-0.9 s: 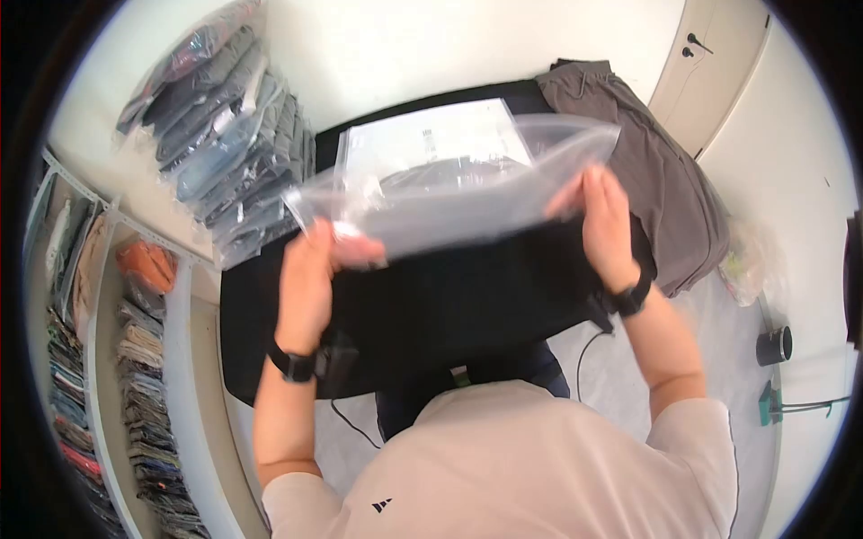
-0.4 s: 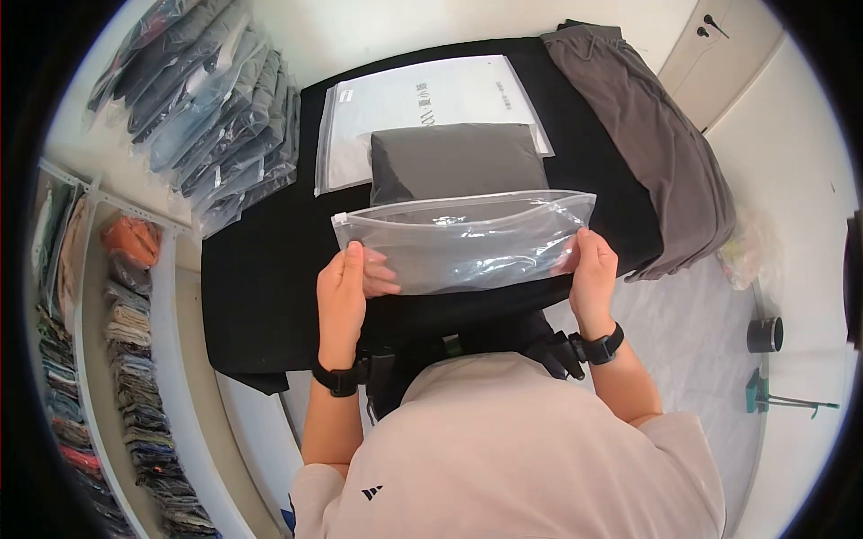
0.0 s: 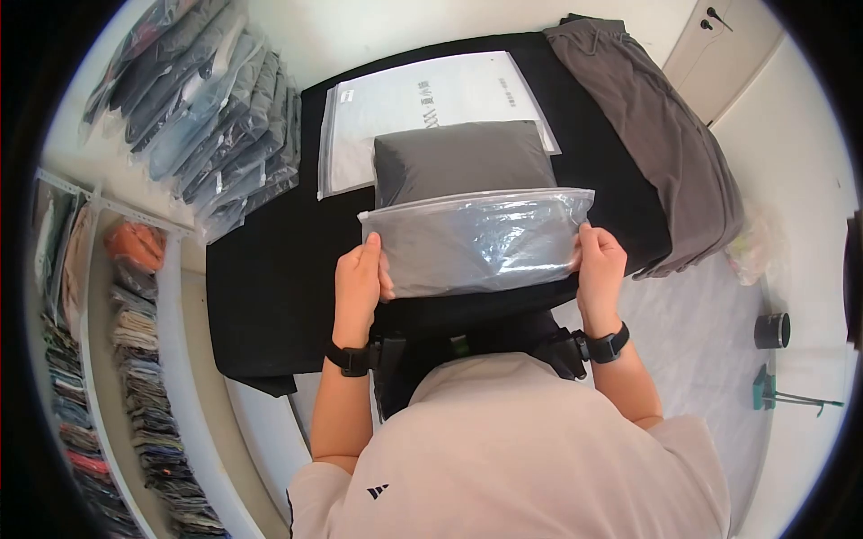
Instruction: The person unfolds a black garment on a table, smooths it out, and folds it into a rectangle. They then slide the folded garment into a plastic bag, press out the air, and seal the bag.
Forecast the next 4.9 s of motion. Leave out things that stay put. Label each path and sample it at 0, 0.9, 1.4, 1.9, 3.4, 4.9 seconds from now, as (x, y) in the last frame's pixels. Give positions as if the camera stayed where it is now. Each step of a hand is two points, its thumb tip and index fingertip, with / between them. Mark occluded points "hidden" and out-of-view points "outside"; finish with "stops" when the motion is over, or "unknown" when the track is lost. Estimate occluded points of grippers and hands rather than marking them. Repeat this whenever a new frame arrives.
left hand: (371, 233)/(384, 268) (426, 244)/(420, 207) (465, 252)/(457, 193) (463, 252)/(457, 197) (349, 226)/(350, 224) (398, 287)/(409, 246)
right hand: (591, 225)/(579, 247) (496, 233)/(497, 191) (493, 241)/(488, 194) (491, 238)/(486, 195) (371, 219)/(373, 213) (562, 271)/(551, 232)

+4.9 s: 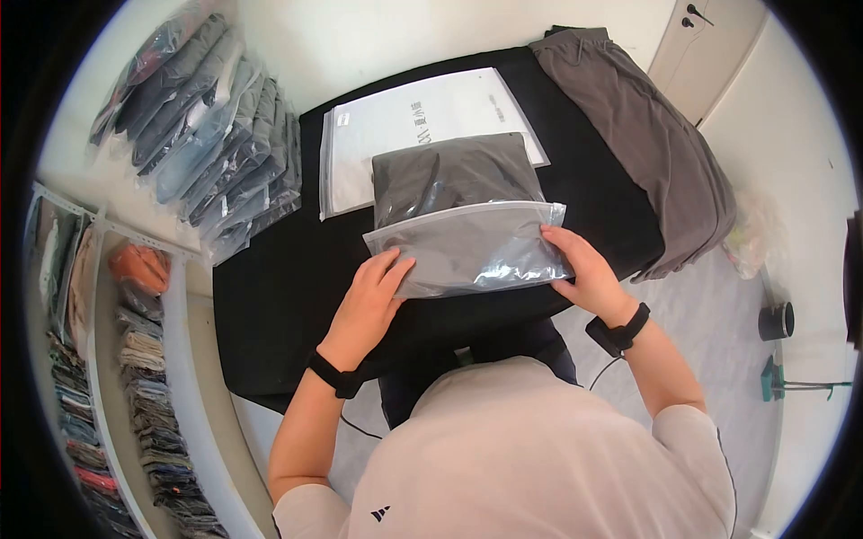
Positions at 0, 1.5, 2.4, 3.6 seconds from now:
clear zip bag with folded dark garment: (461, 216) (440, 245) (436, 271) (252, 310)
left hand: (400, 302)/(410, 261) (333, 229)/(340, 227) (367, 263)/(381, 246) (239, 354)/(242, 342)
right hand: (556, 278)/(543, 241) (513, 163)/(510, 178) (508, 240)/(511, 231) (568, 215)/(553, 212)

